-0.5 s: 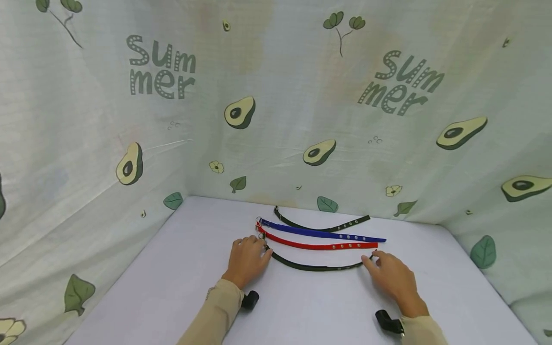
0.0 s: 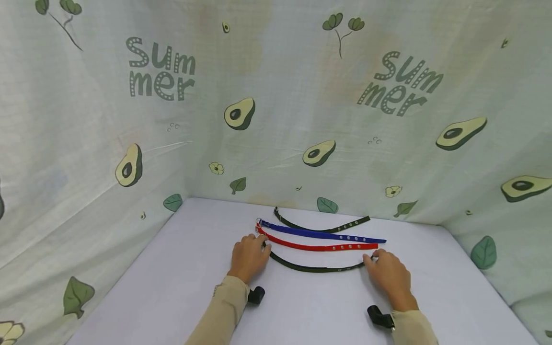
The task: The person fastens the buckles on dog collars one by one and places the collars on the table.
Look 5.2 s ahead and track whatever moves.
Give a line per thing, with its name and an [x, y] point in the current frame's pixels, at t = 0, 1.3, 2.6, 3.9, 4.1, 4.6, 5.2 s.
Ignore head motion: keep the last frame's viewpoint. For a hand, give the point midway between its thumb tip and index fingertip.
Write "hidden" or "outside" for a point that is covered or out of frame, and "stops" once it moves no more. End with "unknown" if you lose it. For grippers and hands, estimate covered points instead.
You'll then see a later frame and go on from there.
dark green dog collar: [316, 269] [317, 282] [316, 301] [313, 298] stops
left hand: [269, 245] [269, 244] [280, 235] [296, 238] [299, 239] [303, 242] [307, 245]
right hand: [376, 262] [372, 264] [353, 251] [334, 248] [329, 249] [326, 251] [321, 254]

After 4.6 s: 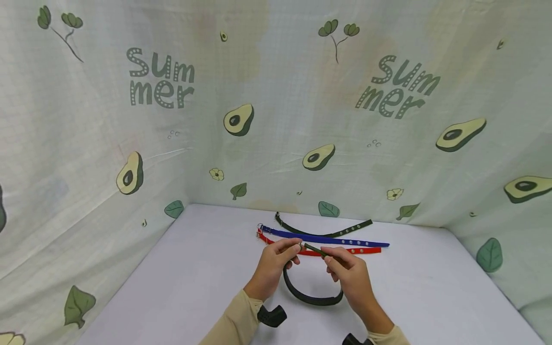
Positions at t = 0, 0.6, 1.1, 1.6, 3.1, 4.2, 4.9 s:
left hand: [304, 247] [307, 250] [310, 254] [316, 257] [307, 245] [318, 257] [319, 257]
right hand: [326, 256] [322, 259] [319, 259] [316, 259] [318, 266] [332, 250] [340, 242]

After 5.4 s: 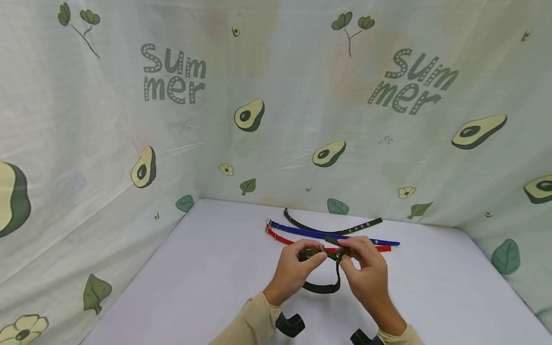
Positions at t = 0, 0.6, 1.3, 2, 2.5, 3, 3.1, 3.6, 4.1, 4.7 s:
left hand: [328, 254] [327, 255] [325, 252] [325, 253] [314, 244] [310, 240] [314, 242] [330, 254] stops
right hand: [345, 253] [344, 257] [339, 252] [329, 254] [331, 255] [333, 254] stops

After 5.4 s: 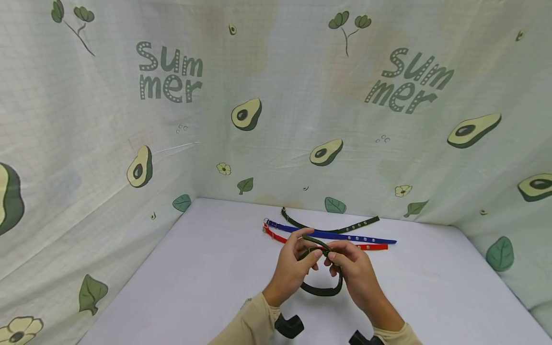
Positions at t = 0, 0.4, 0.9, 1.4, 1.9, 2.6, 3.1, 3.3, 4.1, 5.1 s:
dark green dog collar: [321, 291] [320, 290] [321, 291] [322, 291] [322, 289] [316, 282] stops
left hand: [321, 243] [322, 249] [319, 249] [323, 250] [325, 253] [325, 254] [326, 256] [328, 258] stops
right hand: [331, 253] [332, 252] [333, 249] [336, 250] [341, 248] [332, 248] [331, 252] [330, 253] [335, 251] [338, 254]

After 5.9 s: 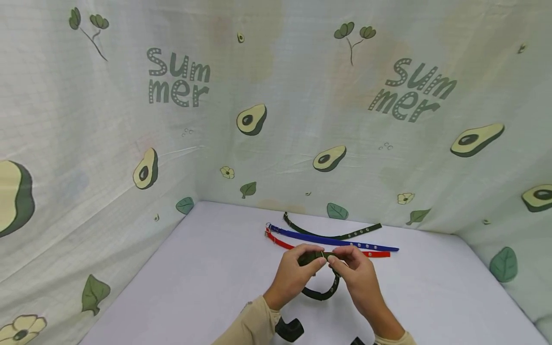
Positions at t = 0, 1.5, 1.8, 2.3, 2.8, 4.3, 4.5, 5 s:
dark green dog collar: [317, 296] [322, 310] [315, 307] [301, 298] [295, 293] [262, 293] stops
left hand: [327, 258] [319, 259] [309, 257] [293, 255] [286, 255] [249, 266] [248, 263] [257, 252]
right hand: [333, 258] [323, 257] [321, 256] [318, 268] [313, 266] [280, 276] [282, 274] [309, 265]

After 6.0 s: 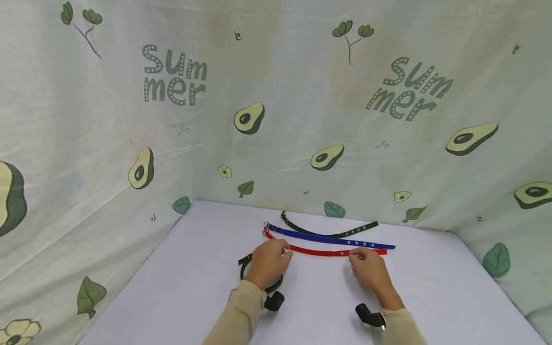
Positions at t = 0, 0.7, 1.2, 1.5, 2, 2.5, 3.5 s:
left hand: [291, 255] [291, 254] [292, 250] [290, 252] [286, 251] [290, 243] [292, 233]

